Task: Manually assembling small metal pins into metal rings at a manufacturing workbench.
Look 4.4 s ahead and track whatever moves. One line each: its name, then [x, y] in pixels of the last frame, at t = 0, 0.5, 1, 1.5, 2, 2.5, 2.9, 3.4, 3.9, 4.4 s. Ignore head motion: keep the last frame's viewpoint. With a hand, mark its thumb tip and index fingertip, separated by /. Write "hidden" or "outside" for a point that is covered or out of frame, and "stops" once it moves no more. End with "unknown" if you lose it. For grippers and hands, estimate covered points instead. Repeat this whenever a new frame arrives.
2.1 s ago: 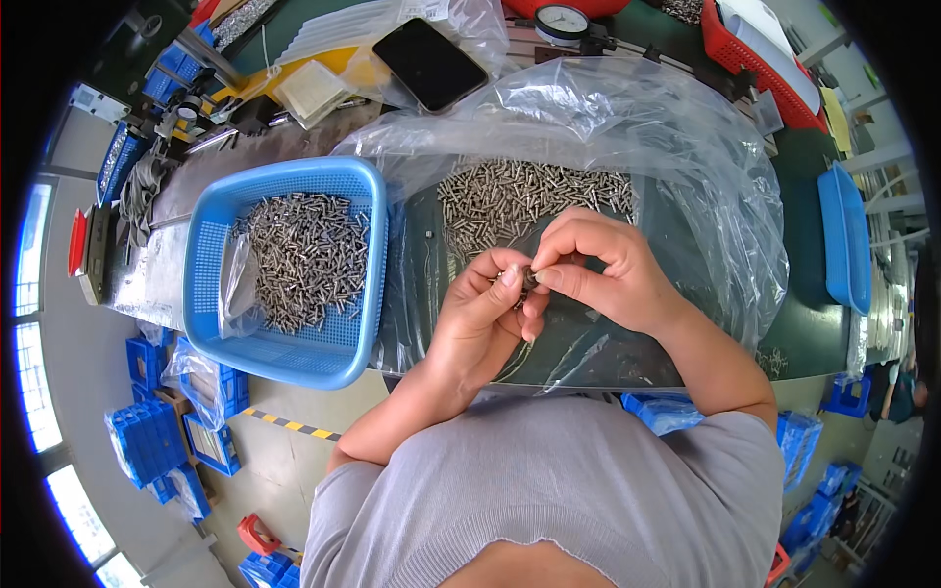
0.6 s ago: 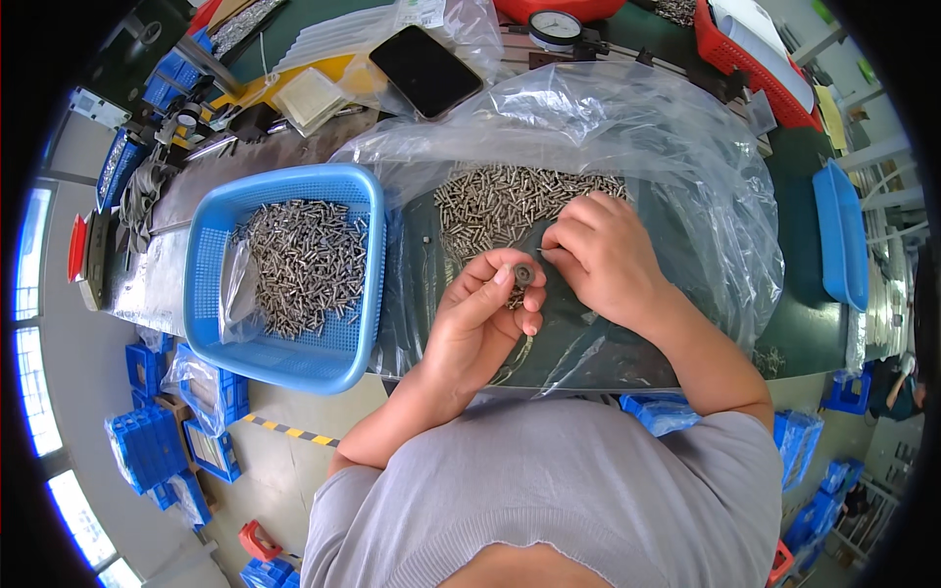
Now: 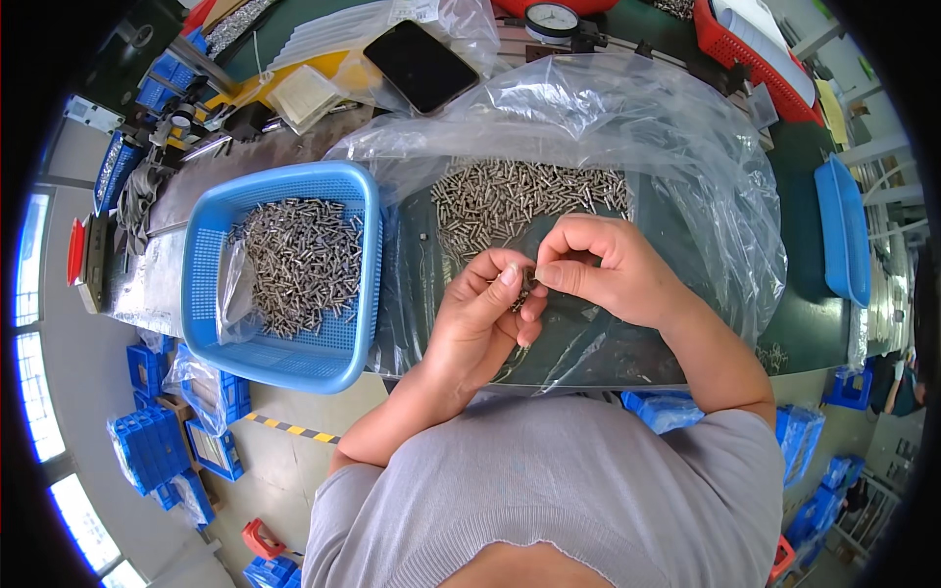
small metal pin: hidden hidden [561, 235] [543, 241] [527, 274] [532, 273] hidden hidden hidden hidden
small metal pin: hidden hidden hidden hidden hidden hidden [560, 235] [545, 243] [528, 272] [527, 277]
right hand: [543, 273]/[551, 272] [539, 288]/[547, 265] [577, 240]/[582, 226] [551, 247]/[559, 238] [540, 275]/[543, 266] [539, 286]/[546, 263] [579, 238]/[580, 225] [558, 252]/[560, 241] [538, 275]/[538, 268] [533, 283]/[536, 269]

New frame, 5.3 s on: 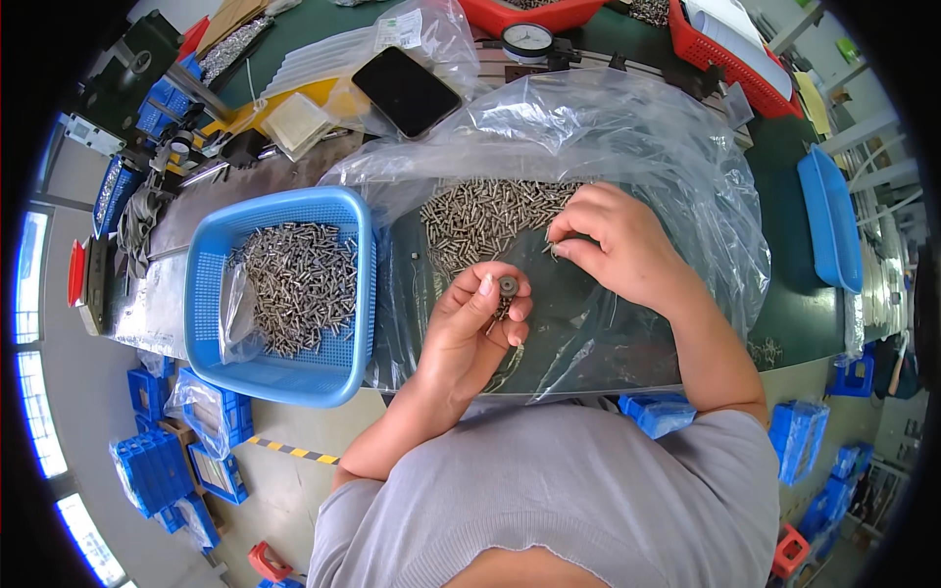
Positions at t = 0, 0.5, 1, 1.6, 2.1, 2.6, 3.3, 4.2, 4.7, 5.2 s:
small metal ring: [509, 285] [507, 286] [509, 289] [506, 295] [507, 294] [509, 286] [331, 289] [214, 281] [497, 271] [512, 287]
handful of metal pins: [501, 309] [500, 310] [502, 311] [498, 317] [500, 317] [501, 312] [343, 319] hidden hidden hidden
small metal pin: [547, 248] [535, 264] [522, 279] [508, 291] [510, 286] [517, 295] hidden hidden hidden hidden
small metal pin: hidden hidden hidden hidden hidden hidden hidden hidden [536, 259] [523, 282]
left hand: [484, 277]/[513, 270] [484, 274]/[508, 274] [486, 274]/[508, 276] [485, 274]/[505, 282] [487, 272]/[512, 279] [486, 275]/[510, 276] [287, 275]/[336, 269] [200, 277]/[210, 262] [474, 255]/[503, 255] [493, 271]/[511, 276]
right hand: [568, 246]/[568, 232] [552, 261]/[553, 251] [529, 265]/[531, 267] [516, 292]/[519, 277] [523, 292]/[517, 273] [537, 287]/[540, 274] [541, 258]/[543, 250] [568, 213]/[572, 207] [553, 258]/[552, 247] [543, 278]/[548, 273]

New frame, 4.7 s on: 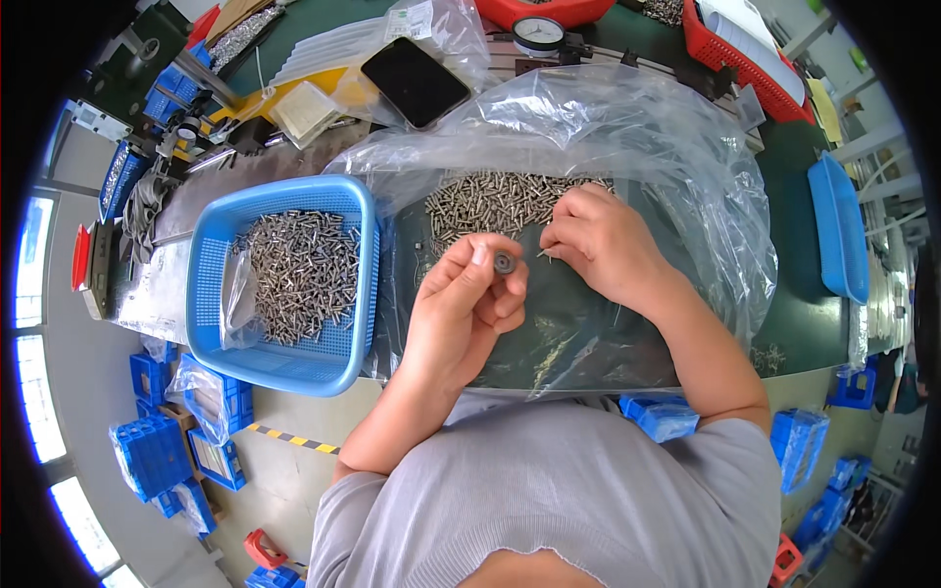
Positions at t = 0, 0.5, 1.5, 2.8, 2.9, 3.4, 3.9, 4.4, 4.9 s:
small metal ring: [503, 263] [517, 280] [526, 285] [496, 276] [493, 279] [553, 340] [542, 321] [526, 289] [528, 300]
small metal pin: [543, 253] [529, 276] [527, 282] hidden hidden hidden hidden hidden hidden
small metal pin: hidden hidden hidden hidden hidden hidden [535, 255] [532, 285] [529, 296]
left hand: [480, 247]/[509, 248] [499, 263]/[517, 269] [503, 269]/[521, 274] [470, 266]/[495, 261] [467, 269]/[494, 261] [541, 324]/[556, 331] [527, 303]/[542, 309] [504, 275]/[523, 279] [511, 281]/[526, 286]
right hand: [559, 253]/[559, 242] [548, 272]/[554, 267] [539, 288]/[547, 269] [549, 275]/[548, 266] [539, 277]/[541, 269] [560, 228]/[557, 218] [552, 255]/[556, 246] [546, 278]/[549, 271] [538, 302]/[543, 280]

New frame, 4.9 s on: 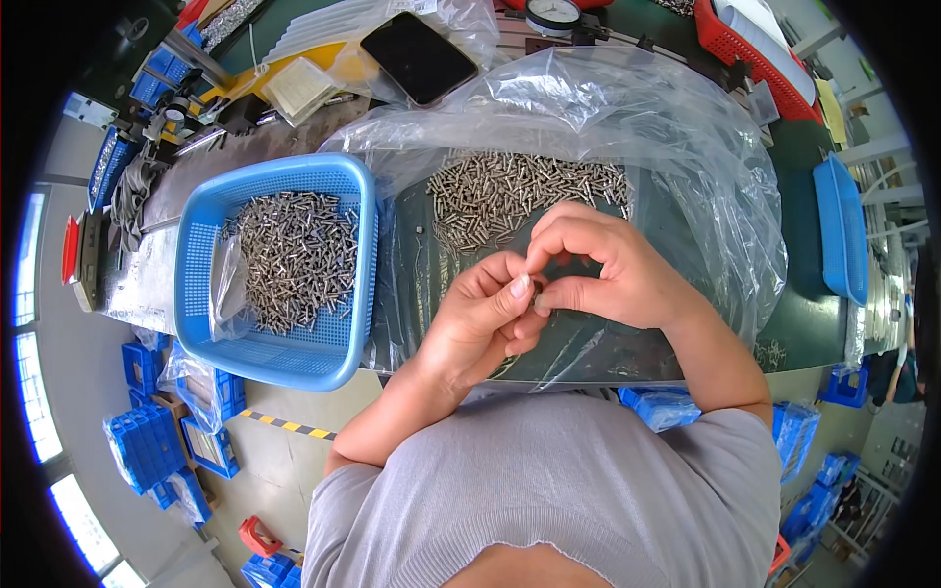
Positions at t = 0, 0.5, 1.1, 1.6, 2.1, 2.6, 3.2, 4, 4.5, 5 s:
small metal ring: [535, 291] [527, 273] [526, 271] [531, 281] [530, 286] [537, 278] [525, 275] [521, 287] [530, 269] [531, 275]
small metal pin: hidden [548, 238] [544, 236] [536, 278] hidden hidden hidden hidden hidden hidden
small metal pin: hidden hidden [536, 229] [536, 229] [536, 229] [536, 229] [536, 270] [524, 283] hidden hidden
left hand: [518, 271]/[533, 276] [505, 256]/[528, 265] [506, 259]/[527, 260] [511, 263]/[526, 268] [515, 267]/[528, 280] [518, 264]/[537, 267] [504, 256]/[529, 260] [506, 260]/[526, 274] [510, 259]/[527, 267] [512, 265]/[528, 269]
right hand: [546, 293]/[552, 271] [567, 251]/[568, 236] [562, 242]/[569, 230] [547, 281]/[556, 273] [538, 292]/[542, 269] [563, 231]/[561, 215] [551, 266]/[558, 264] [537, 293]/[539, 268] [602, 190]/[610, 174] [556, 208]/[552, 187]

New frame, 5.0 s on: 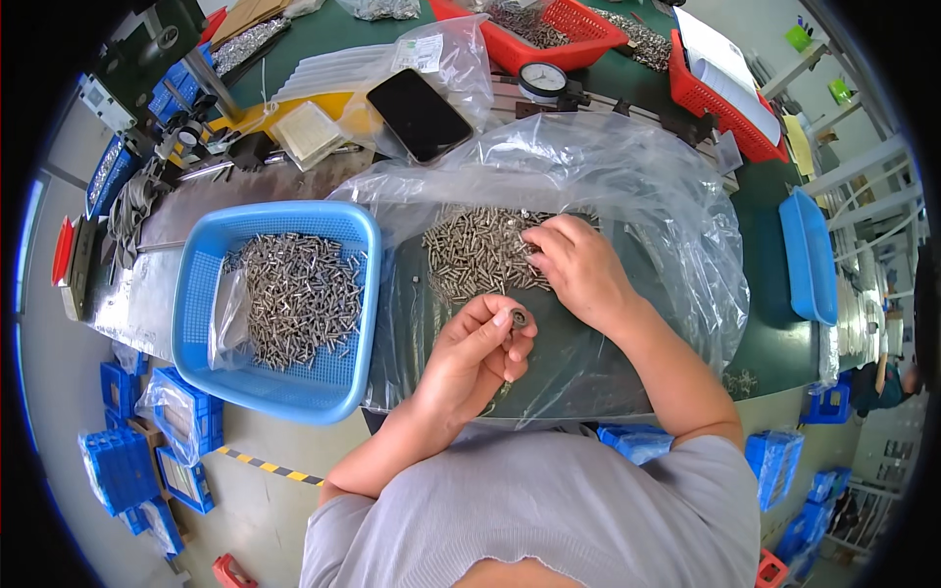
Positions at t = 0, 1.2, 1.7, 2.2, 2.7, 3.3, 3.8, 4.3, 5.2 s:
small metal pin: hidden [527, 310] [522, 318] [520, 329] [517, 322] hidden hidden hidden hidden
right hand: [538, 259]/[535, 240] [539, 309]/[532, 305] [526, 318]/[531, 314] [524, 343]/[527, 321] [523, 329]/[534, 314] [555, 296]/[554, 282] [537, 315]/[544, 311] [533, 324]/[539, 318] [527, 341]/[530, 318]

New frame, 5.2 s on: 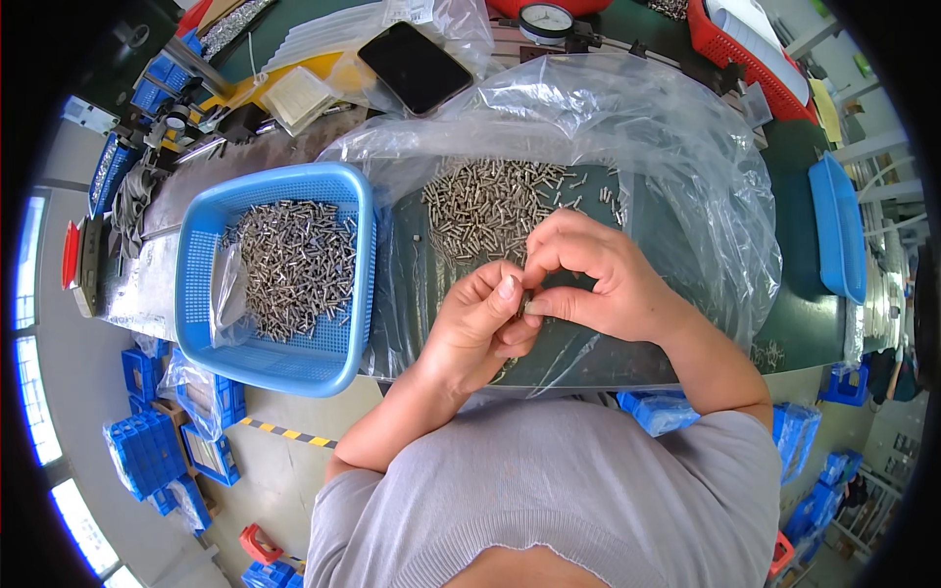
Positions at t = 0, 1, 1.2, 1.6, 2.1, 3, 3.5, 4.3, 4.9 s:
small metal ring: [525, 297] [520, 280] [520, 281] [523, 285] [526, 293] [483, 272] [517, 283] [512, 281] [488, 269]
small metal pin: hidden hidden [541, 242] [527, 279] [527, 289] hidden hidden hidden hidden
small metal pin: hidden hidden hidden hidden hidden hidden [539, 265] [521, 290] hidden
left hand: [507, 277]/[526, 288] [496, 267]/[521, 268] [500, 268]/[520, 268] [499, 270]/[518, 269] [508, 277]/[523, 285] [452, 263]/[489, 254] [495, 275]/[512, 271] [487, 264]/[514, 266] [459, 261]/[492, 252]
right hand: [538, 304]/[540, 279] [552, 256]/[557, 242] [554, 249]/[559, 242] [540, 285]/[542, 275] [537, 294]/[541, 274] [545, 263]/[538, 252] [553, 267]/[547, 259] [542, 289]/[542, 270] [542, 259]/[543, 252]

